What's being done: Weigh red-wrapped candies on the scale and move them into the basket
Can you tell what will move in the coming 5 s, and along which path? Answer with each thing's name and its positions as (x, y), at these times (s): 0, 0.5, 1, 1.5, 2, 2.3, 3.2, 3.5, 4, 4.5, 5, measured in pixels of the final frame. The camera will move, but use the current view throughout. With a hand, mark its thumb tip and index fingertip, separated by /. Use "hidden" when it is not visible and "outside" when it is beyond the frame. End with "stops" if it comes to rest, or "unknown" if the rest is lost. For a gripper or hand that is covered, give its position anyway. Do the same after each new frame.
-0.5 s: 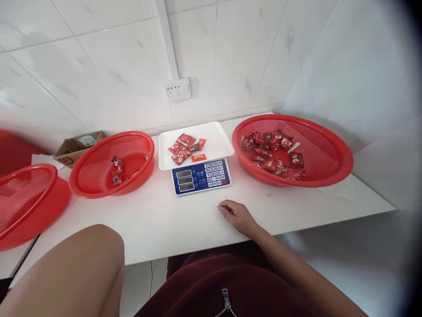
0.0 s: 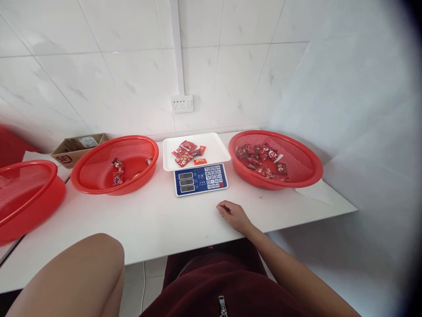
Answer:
red plastic basket: (21, 194) (21, 194) (21, 194) (21, 194) (21, 194) (21, 194) (21, 194) (21, 194) (21, 194) (21, 194) (78, 180)
right hand: (219, 207)/(218, 211) (218, 207)/(218, 210) (218, 204)/(218, 209) (204, 211)/(203, 215) (201, 213)/(195, 215) (201, 214)/(194, 214) (199, 210)/(194, 211) (199, 209)/(195, 210) (199, 207)/(197, 210) stops

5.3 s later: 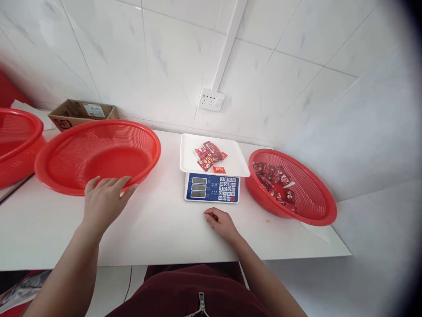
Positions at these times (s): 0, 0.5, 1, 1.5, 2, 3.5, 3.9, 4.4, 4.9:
small orange-red candy: (219, 170) (219, 170) (219, 170) (219, 170) (219, 170) (219, 170) (219, 170) (219, 170) (228, 167)
red plastic basket: (100, 157) (135, 155) (130, 154) stops
red patterned candy packets: (208, 162) (208, 162) (208, 162) (210, 161) (167, 135) (117, 175) stops
small dark red candy: (218, 157) (218, 157) (218, 157) (218, 157) (218, 157) (220, 154) (213, 149) (184, 147) (148, 145)
left hand: (135, 185)/(129, 180) (147, 191)/(143, 188) (196, 169)/(195, 166) (213, 164)/(212, 156) (176, 139)/(172, 127) (219, 157)/(216, 156) (212, 156)/(214, 152) (188, 148)/(187, 146) (229, 167)/(225, 166)

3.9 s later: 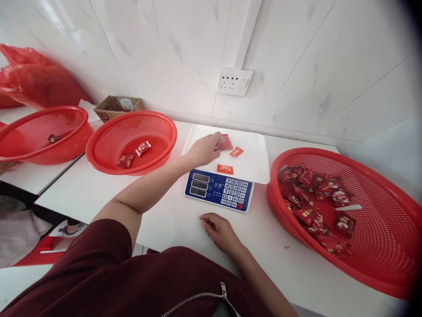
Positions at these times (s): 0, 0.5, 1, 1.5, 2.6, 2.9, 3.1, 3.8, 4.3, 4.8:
small orange-red candy: (225, 169) (225, 169) (235, 167) hidden hidden (147, 156) stops
small dark red candy: (218, 143) (179, 140) (146, 138) stops
red candy packet: (226, 142) (226, 142) (226, 142) (224, 140) (151, 139) stops
left hand: (216, 151)/(220, 146) (186, 141)/(187, 138) (236, 166)/(232, 164) (241, 157)/(237, 152) (149, 136)/(151, 133) (143, 132)/(148, 130) (148, 137)/(149, 127) (226, 242)/(224, 241) stops
right hand: (203, 222)/(199, 219) (203, 221)/(198, 219) (204, 221)/(199, 219) (205, 222)/(198, 219) (203, 221)/(199, 220) (203, 220)/(199, 220) (203, 222)/(197, 220) (303, 188)/(308, 170) (311, 199)/(300, 191) (307, 188)/(318, 170)

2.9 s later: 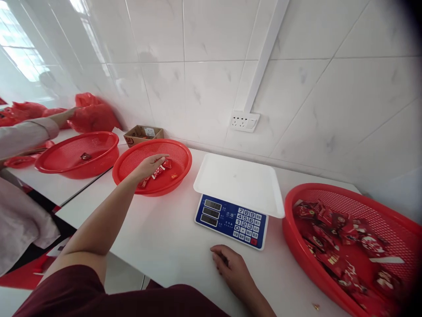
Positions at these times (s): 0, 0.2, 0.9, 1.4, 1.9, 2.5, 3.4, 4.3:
bright red candy with black character: hidden hidden hidden hidden hidden hidden (378, 217) (246, 168)
maroon candy packet: hidden hidden hidden hidden hidden hidden (366, 231) (249, 181)
left hand: (167, 157)/(170, 155) (172, 161)/(173, 153) (242, 283)/(238, 283) (238, 285)/(239, 283) (238, 281)/(241, 281) (240, 283)/(241, 283) (237, 284)/(241, 285) (233, 290)/(241, 289)
right hand: (215, 253)/(210, 252) (215, 255)/(208, 252) (326, 230)/(329, 209) (339, 244)/(324, 233) (332, 231)/(341, 211) (339, 223)/(343, 221) (367, 221)/(364, 209) (246, 172)/(242, 165)

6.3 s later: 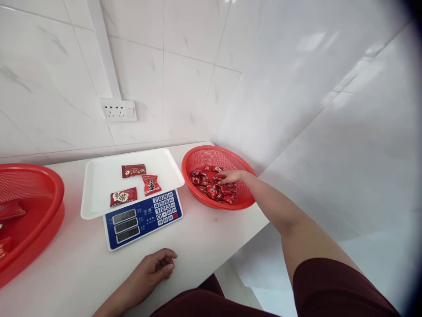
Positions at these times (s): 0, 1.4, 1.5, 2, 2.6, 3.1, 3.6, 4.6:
red candy with white ends: hidden hidden hidden (156, 227) (144, 230) (159, 240) (160, 235) (119, 184)
red candy with white ends and lettering: hidden (205, 168) (207, 163) (170, 240) (181, 228) (181, 229) (184, 226) (164, 273)
left hand: (175, 263)/(178, 260) (175, 267)/(177, 262) (175, 268)/(178, 261) (149, 241)/(160, 221) (139, 230)/(149, 216) (166, 240)/(172, 231) (156, 228)/(160, 227) (167, 282)/(168, 263)
right hand: (219, 184)/(216, 178) (200, 172)/(200, 172) (203, 169)/(201, 170) (165, 256)/(150, 234) (175, 236)/(165, 224) (167, 250)/(165, 232) (171, 237)/(168, 229) (163, 285)/(157, 274)

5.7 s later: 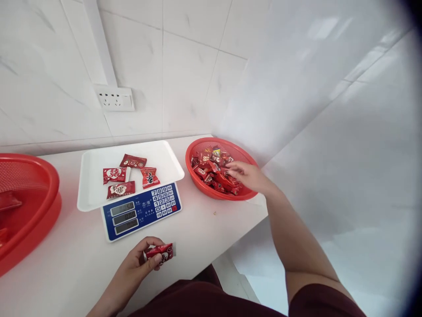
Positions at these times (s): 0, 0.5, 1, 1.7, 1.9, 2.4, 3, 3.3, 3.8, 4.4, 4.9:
red candy with white ends and lettering: (160, 253) (161, 253) (161, 258) (161, 254) (161, 250) (163, 262) (161, 248) (165, 242) (165, 247) stops
small orange-red candy: hidden hidden (186, 169) (136, 175) (136, 175) (136, 175) (136, 175) (136, 175) (136, 175) hidden hidden
left hand: (163, 250)/(163, 248) (163, 250)/(163, 250) (165, 256)/(163, 252) (165, 253)/(164, 247) (161, 249)/(162, 246) (153, 248)/(150, 257) (129, 224)/(131, 229) (116, 194)/(113, 177) (140, 174)/(132, 159) (151, 179)/(149, 158) (159, 240)/(159, 231)
right hand: (230, 172)/(225, 168) (232, 172)/(231, 170) (180, 169)/(175, 164) (174, 250)/(170, 244) (159, 260)/(165, 260) (158, 266)/(167, 275) (163, 240)/(169, 255) (167, 233)/(171, 249) (166, 240)/(171, 256) (165, 241)/(169, 256) (164, 247)/(165, 260)

